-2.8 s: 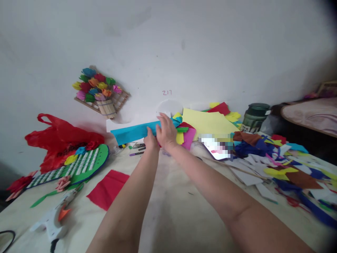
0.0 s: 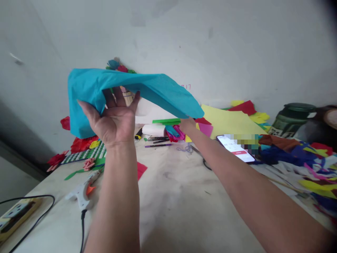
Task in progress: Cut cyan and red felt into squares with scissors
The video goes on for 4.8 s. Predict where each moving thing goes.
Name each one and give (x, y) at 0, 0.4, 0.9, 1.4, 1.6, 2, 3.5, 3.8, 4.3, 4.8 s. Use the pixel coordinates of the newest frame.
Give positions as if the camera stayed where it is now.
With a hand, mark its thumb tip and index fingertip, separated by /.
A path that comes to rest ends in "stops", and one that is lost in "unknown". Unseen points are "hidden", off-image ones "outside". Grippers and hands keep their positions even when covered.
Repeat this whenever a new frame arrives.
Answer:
cyan felt strip: (132, 81) (149, 112) (193, 151) (194, 167) (201, 171) (213, 174) (243, 181) (228, 167) (215, 174) (201, 178)
left hand: (77, 102)/(98, 89) (110, 117)/(129, 109) (140, 159)/(140, 150) (155, 175)/(155, 164) (123, 179)/(134, 167) (137, 182)/(134, 173) (136, 192)/(130, 179) (136, 191)/(134, 183) (139, 189)/(133, 176) (128, 188)/(126, 176)
right hand: (179, 123)/(179, 122) (164, 141)/(162, 127) (194, 163)/(184, 142) unknown

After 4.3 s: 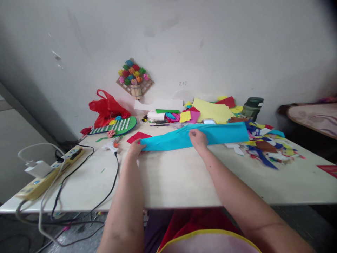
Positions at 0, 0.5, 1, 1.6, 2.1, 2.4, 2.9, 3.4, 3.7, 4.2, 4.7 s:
cyan felt strip: (194, 135) (186, 139) (185, 139) (184, 141) (184, 142) (184, 143) (184, 144) (192, 145) (200, 147) (202, 144) (203, 143)
left hand: (148, 144)/(143, 139) (141, 143)/(138, 138) (166, 139)/(164, 133) (162, 140)/(163, 139) (165, 143)/(165, 144) (167, 140)/(166, 139) (170, 142)/(167, 137) (176, 143)/(168, 139) (178, 142)/(170, 138) (179, 142)/(181, 138) (182, 145)/(183, 140)
right hand: (191, 133)/(190, 132) (194, 138)/(192, 137) (194, 130)/(191, 124) (198, 131)/(194, 131) (201, 139)/(198, 141) (195, 139)/(197, 140) (194, 138)/(192, 135) (195, 136)/(200, 135) (203, 140)/(209, 139) (204, 138)/(209, 136) (206, 130)/(212, 125)

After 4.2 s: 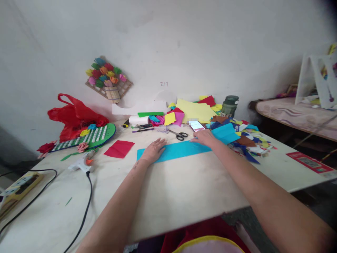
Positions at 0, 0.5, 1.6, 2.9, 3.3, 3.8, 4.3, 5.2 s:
black smartphone: (196, 126) (193, 124) (196, 125) (196, 126) (194, 124) (193, 124) (193, 121) (191, 115)
right hand: (191, 140)/(195, 137) (192, 131)/(198, 126) (195, 125)/(200, 123) (200, 125)/(200, 124) (191, 129)/(198, 122) (192, 128)/(199, 120) (191, 125)/(199, 118) (188, 121)/(195, 117)

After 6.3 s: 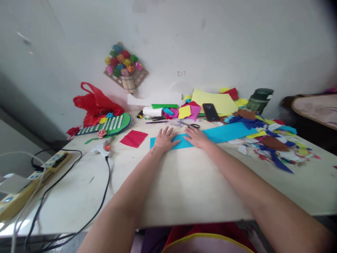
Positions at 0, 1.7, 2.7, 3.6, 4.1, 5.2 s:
cyan felt strip: (208, 136) (209, 146) (208, 143) stops
right hand: (184, 137)/(183, 130) (159, 158)/(156, 149) unknown

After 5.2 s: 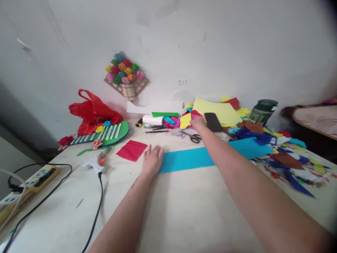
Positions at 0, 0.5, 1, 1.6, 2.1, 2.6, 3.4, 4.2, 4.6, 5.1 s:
yellow felt rectangle: (185, 121) (187, 120) (176, 158) (170, 152) (165, 160) stops
right hand: (189, 121)/(192, 121) (194, 118)/(195, 117) (186, 146)/(187, 147) (179, 150)/(179, 147) (173, 157)/(176, 144) (174, 158)/(171, 152) stops

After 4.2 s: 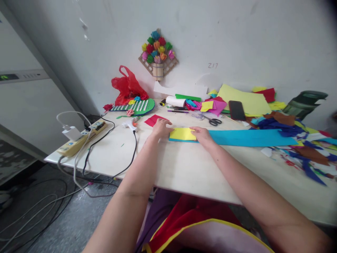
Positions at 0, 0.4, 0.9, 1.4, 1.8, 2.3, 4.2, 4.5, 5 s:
yellow felt rectangle: (183, 134) (182, 133) (182, 133) (183, 134) (180, 134) (173, 130) (182, 133) stops
black-handled scissors: (212, 121) (212, 121) (212, 121) (212, 121) (212, 121) (212, 121) (219, 118) (200, 123) (192, 124)
left hand: (173, 129)/(171, 125) (172, 127)/(171, 124) (177, 135)/(175, 123) (177, 134)/(176, 124) (176, 134)/(176, 125) (193, 134)/(192, 126) (198, 141)/(194, 130) stops
right hand: (191, 132)/(189, 128) (191, 132)/(188, 128) (191, 132)/(188, 128) (201, 127)/(198, 124) (186, 139)/(183, 131) (185, 139)/(183, 131) (219, 120)/(219, 118) (206, 129)/(201, 121) (195, 127)/(191, 123)

